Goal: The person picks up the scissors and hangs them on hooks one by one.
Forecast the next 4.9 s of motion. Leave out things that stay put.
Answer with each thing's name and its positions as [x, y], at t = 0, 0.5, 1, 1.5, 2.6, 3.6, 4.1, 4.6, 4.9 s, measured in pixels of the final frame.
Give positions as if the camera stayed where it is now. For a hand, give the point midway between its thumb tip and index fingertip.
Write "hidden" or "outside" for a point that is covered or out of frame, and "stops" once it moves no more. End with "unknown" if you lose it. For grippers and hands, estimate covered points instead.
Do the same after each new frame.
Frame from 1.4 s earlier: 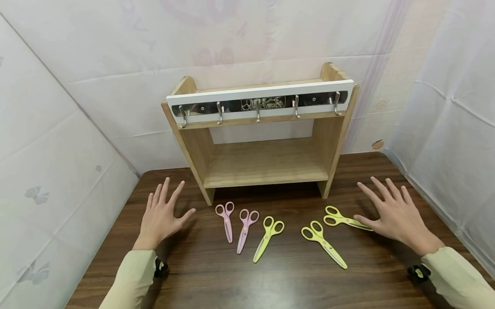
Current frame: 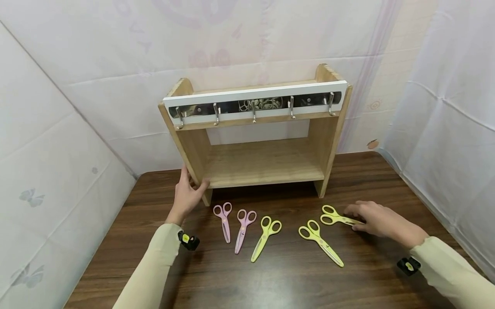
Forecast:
yellow scissors: [340, 219] [341, 218] [341, 218] [342, 217] [346, 174] [345, 130] [342, 132] [337, 133] [333, 134]
right hand: [342, 223] [344, 227] [346, 227] [350, 226] [356, 178] [353, 140] [350, 143] [342, 145] [335, 147]

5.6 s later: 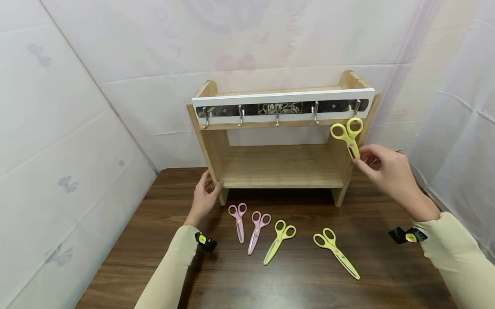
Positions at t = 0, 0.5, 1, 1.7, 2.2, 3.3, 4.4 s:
right hand: [351, 159] [351, 161] [350, 161] [350, 163] [357, 175] [329, 246] [338, 252]

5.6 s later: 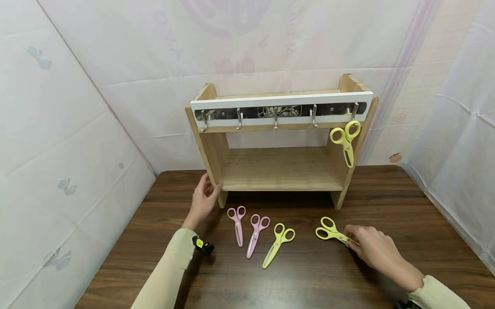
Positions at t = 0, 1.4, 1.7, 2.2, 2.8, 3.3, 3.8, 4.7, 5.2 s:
yellow scissors: [340, 236] [344, 185] [337, 169] [326, 149] [325, 147] [320, 148] [314, 146] stops
right hand: [341, 245] [347, 190] [340, 175] [330, 157] [326, 155] [323, 159] [316, 162] [309, 162] [309, 163]

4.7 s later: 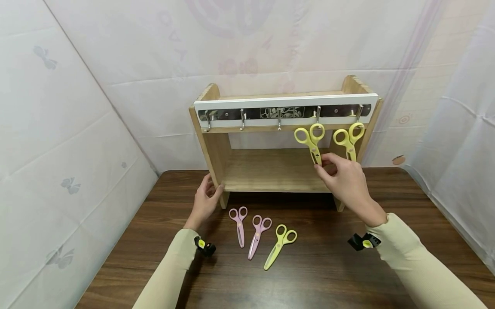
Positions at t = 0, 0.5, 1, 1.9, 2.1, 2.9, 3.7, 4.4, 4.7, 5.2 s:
yellow scissors: [278, 245] [278, 245] [278, 245] [278, 245] [278, 245] [279, 246] [286, 248] [298, 251] [296, 245] [297, 243]
right hand: [312, 164] [311, 165] [309, 185] [273, 231] [267, 238] [266, 253] [279, 256] [301, 252] [302, 248] [301, 245]

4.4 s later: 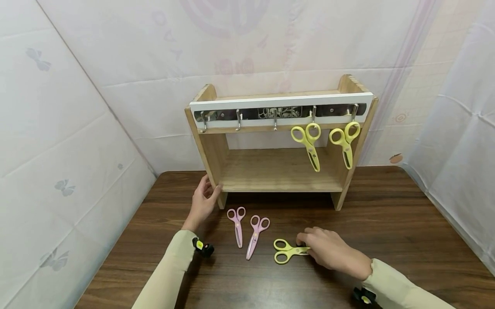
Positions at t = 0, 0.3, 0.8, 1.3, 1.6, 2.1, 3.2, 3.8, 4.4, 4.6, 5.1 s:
yellow scissors: [296, 251] [294, 245] [295, 242] [295, 241] [297, 239] [296, 207] [282, 152] [282, 150] [280, 150] stops
right hand: [299, 252] [300, 248] [299, 244] [299, 244] [302, 239] [302, 208] [286, 162] [285, 160] [283, 161] [282, 162] [279, 163]

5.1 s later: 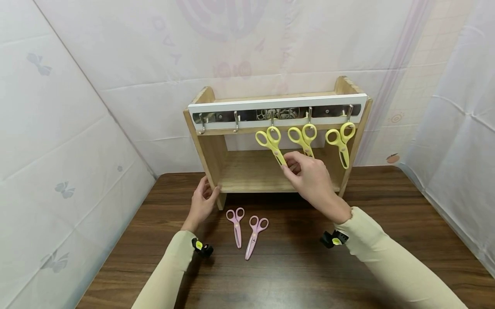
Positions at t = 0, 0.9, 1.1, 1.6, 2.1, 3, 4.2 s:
right hand: [276, 163] [273, 164] [273, 164] [274, 166] [274, 192] [240, 236] [244, 251]

